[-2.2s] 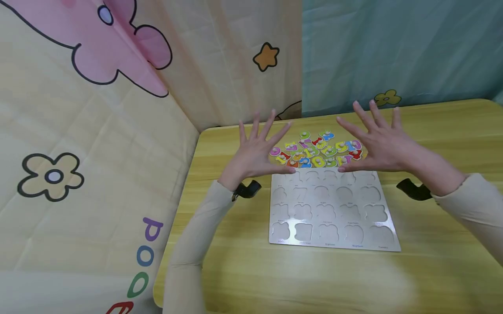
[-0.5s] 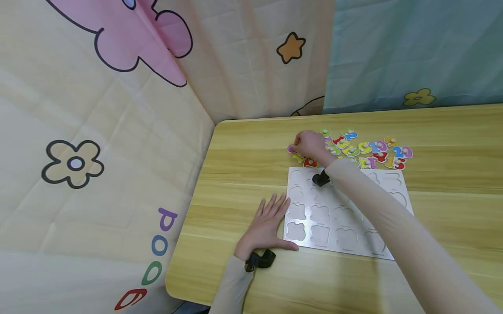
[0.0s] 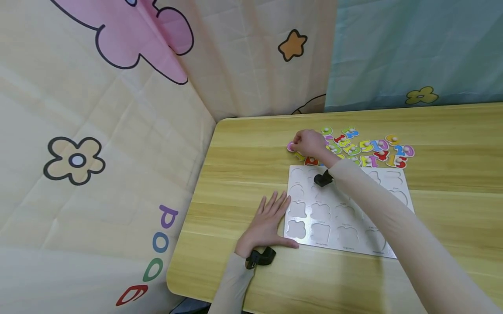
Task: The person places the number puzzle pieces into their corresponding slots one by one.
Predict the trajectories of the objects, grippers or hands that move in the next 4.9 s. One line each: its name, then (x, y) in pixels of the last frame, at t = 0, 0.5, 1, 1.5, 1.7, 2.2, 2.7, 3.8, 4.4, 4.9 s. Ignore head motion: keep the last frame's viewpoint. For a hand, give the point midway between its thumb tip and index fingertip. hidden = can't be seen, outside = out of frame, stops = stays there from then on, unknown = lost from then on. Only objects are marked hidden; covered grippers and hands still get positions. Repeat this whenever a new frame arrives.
pink number 0 puzzle piece: (291, 147) (299, 168) (296, 174) stops
orange number 1 puzzle piece: (312, 161) (312, 161) (312, 161) (312, 161) (312, 161) (312, 161) (312, 161) (312, 161) (311, 161) (317, 173)
right hand: (292, 146) (298, 167) (297, 174) (296, 174) (296, 174) (295, 176) (298, 170) (313, 161) (314, 160) (316, 174)

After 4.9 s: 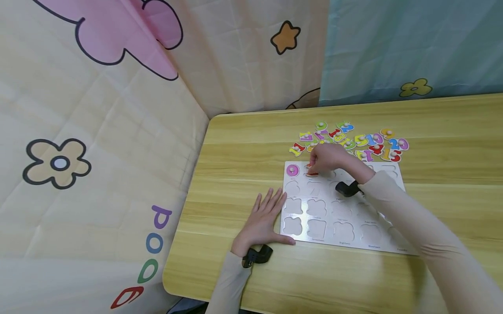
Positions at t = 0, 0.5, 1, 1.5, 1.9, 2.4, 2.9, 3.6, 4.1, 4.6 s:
blue number 2 puzzle piece: (322, 154) (322, 154) (322, 154) (322, 154) (322, 154) (321, 154) (323, 153) (327, 168) stops
right hand: (311, 171) (309, 172) (309, 172) (315, 159) (322, 155) (321, 157) (324, 155) (329, 168) stops

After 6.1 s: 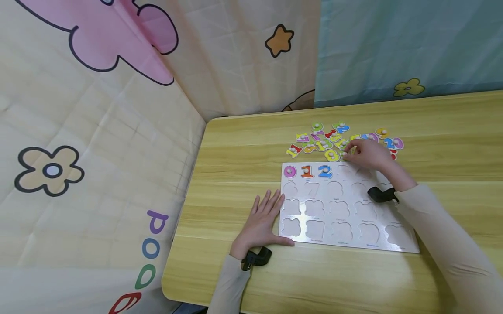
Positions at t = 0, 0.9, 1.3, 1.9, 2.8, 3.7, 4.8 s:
green number 3 puzzle piece: (344, 157) (345, 169) stops
red number 4 puzzle piece: hidden hidden hidden hidden hidden (366, 156) (363, 171)
right hand: (345, 155) (346, 170) (344, 172) (344, 173) (368, 147) (368, 159) (364, 173)

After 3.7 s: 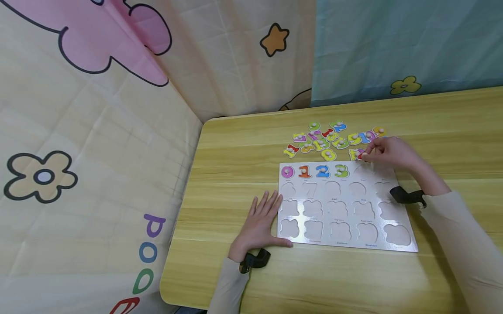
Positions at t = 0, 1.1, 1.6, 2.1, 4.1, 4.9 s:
red number 4 puzzle piece: (363, 155) (360, 171) stops
yellow number 5 puzzle piece: (354, 139) (354, 139) (354, 139) (354, 139) (380, 169) (380, 170)
right hand: (366, 158) (361, 173) (361, 171) (355, 138) (381, 171) (381, 172)

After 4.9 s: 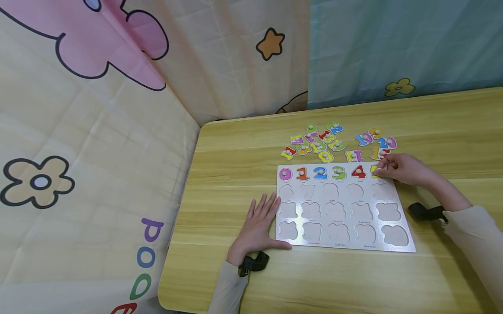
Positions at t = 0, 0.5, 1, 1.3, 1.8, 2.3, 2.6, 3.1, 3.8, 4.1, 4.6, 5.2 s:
green number 6 puzzle piece: (311, 129) (311, 129) (311, 129) (311, 129) (312, 129) (309, 146) (296, 176) (284, 191) stops
right hand: (378, 172) (376, 171) (342, 144) (317, 129) (311, 127) (311, 147) (298, 177) (286, 193) (284, 194) (285, 195) (285, 195) (289, 193)

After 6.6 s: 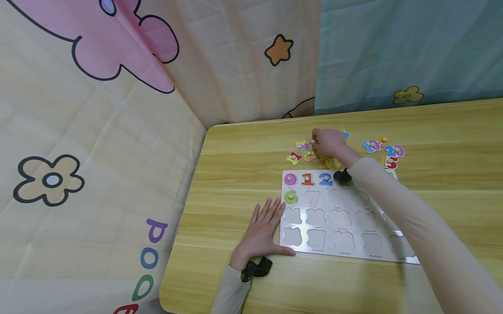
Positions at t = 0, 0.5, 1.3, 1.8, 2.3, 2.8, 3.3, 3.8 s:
pink-purple number 7 puzzle piece: (315, 143) (318, 145) (313, 196) stops
right hand: (314, 142) (319, 146) (317, 195) (316, 196) (316, 197) (317, 198) (330, 165) (333, 163)

